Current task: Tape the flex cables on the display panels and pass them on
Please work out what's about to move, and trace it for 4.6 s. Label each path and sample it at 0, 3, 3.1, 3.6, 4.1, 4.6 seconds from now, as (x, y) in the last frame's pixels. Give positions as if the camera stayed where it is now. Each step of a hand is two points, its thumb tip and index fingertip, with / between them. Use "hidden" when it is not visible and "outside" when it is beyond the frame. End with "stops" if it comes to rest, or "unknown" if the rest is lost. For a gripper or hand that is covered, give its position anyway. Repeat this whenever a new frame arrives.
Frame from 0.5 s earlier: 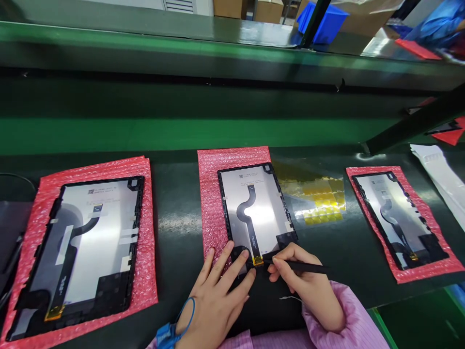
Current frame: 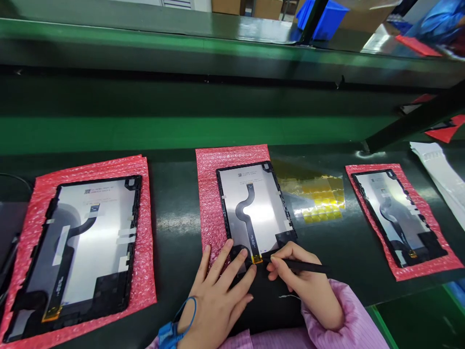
black tweezers: (299, 266) (334, 239) (295, 229) (260, 217) (254, 189) (261, 160)
white tape strip: hidden (293, 228) (258, 237) (233, 222) hidden hidden
left hand: (255, 292)/(258, 265) (274, 275)/(283, 267) (269, 272)/(277, 266) (246, 257)/(248, 245) (249, 259)/(250, 247) (249, 265)/(248, 242)
right hand: (270, 259)/(273, 267) (298, 238)/(310, 234) (263, 232)/(280, 225) (231, 223)/(252, 215) (236, 192)/(254, 182) (246, 167)/(261, 159)

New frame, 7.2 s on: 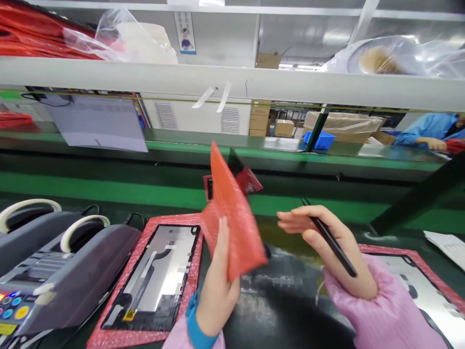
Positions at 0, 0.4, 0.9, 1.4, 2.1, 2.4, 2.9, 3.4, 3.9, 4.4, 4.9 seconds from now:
black tweezers: (331, 240) (302, 268) (310, 293) (362, 303) (364, 300) (363, 299) (354, 312) (309, 348) (304, 347) (301, 347) (308, 343)
display panel with flex cable: (240, 189) (262, 256) (262, 277) stops
pink bubble wrap sleeve: (231, 215) (258, 304) (262, 282) stops
left hand: (231, 258)/(230, 231) (247, 268)/(245, 256) (246, 260)/(242, 252) (254, 306)/(260, 275) (258, 322)/(264, 284) (259, 324)/(265, 285) (249, 319)/(257, 284) (245, 333)/(262, 301) (246, 331)/(261, 302) (245, 332)/(262, 312) (258, 338)/(271, 318)
right hand: (294, 232)/(292, 220) (283, 259)/(296, 265) (295, 277)/(303, 286) (337, 283)/(344, 296) (338, 281)/(346, 292) (336, 281)/(344, 293) (329, 297)/(340, 312) (283, 326)/(290, 344) (278, 326)/(283, 340) (276, 326)/(281, 339) (288, 324)/(293, 335)

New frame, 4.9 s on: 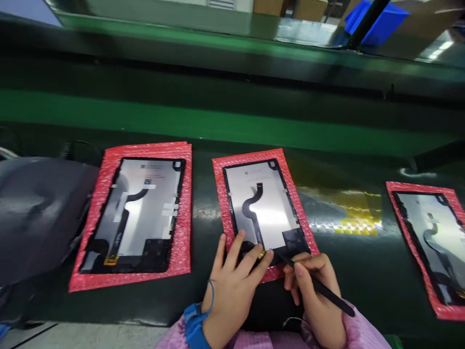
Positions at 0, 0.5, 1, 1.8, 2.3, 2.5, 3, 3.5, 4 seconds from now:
black tweezers: (321, 288) (322, 279) (323, 269) (297, 224) (266, 217) (266, 217) (259, 198) (293, 202) (329, 221)
pink bubble wrap sleeve: (264, 213) (264, 213) (264, 213) (264, 213) (264, 213) (264, 213) (264, 213) (264, 213) (274, 211)
white tape strip: hidden outside (143, 287) (250, 241) (242, 226) (242, 226) hidden hidden hidden
left hand: (258, 272)/(275, 257) outside outside/(123, 321) (234, 276)/(237, 245) (230, 263)/(254, 238) (243, 257)/(258, 237) (248, 254)/(258, 235) (250, 258)/(256, 235) (224, 261)/(203, 221)

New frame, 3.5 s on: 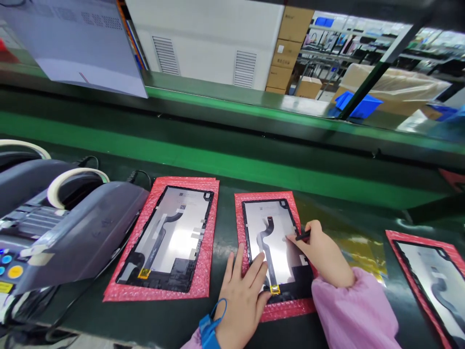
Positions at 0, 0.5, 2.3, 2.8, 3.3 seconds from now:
black tweezers: (302, 237) (328, 243) outside hidden hidden
display panel with flex cable: (277, 250) (274, 245) (264, 149) stops
pink bubble wrap sleeve: (275, 254) (287, 240) (256, 153) stops
display panel with flex cable: (434, 286) (434, 286) outside outside (294, 318)
pink bubble wrap sleeve: (431, 284) (431, 284) outside outside (301, 300)
left hand: (262, 289)/(270, 265) (244, 280)/(226, 244) outside/(398, 347) outside/(440, 319) outside/(267, 336)
right hand: (292, 233)/(307, 234) (293, 233)/(319, 230) outside/(447, 329) unknown

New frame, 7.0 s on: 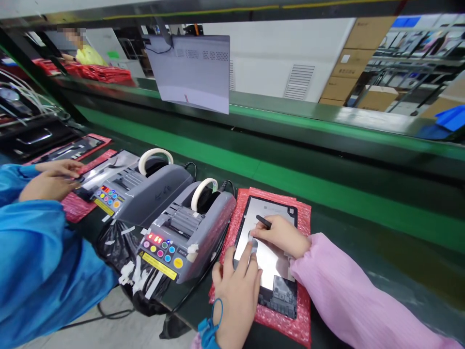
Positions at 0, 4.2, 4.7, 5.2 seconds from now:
black tweezers: (264, 222) hidden outside outside
display panel with flex cable: hidden hidden (394, 229) (368, 269)
pink bubble wrap sleeve: hidden hidden (403, 231) (393, 289)
left hand: (254, 269)/(258, 261) (365, 231)/(372, 230) (386, 228)/(372, 214) (358, 270)/(338, 234)

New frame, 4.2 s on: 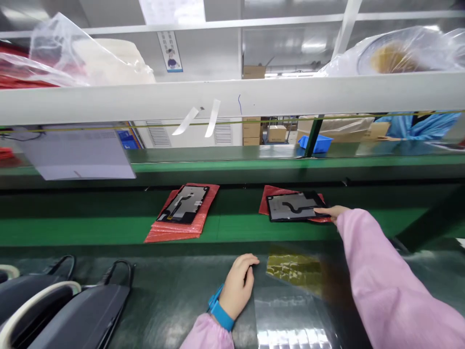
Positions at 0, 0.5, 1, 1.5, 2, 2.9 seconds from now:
black tweezers: hidden (320, 292) outside outside outside outside
display panel with flex cable: hidden (266, 260) (260, 313) (275, 323) (280, 321) (280, 321)
pink bubble wrap sleeve: hidden (274, 257) (281, 324) (286, 310) stops
left hand: (254, 270)/(261, 265) (258, 264)/(257, 249) (239, 329)/(235, 284) (252, 337)/(234, 295) outside/(295, 342) outside

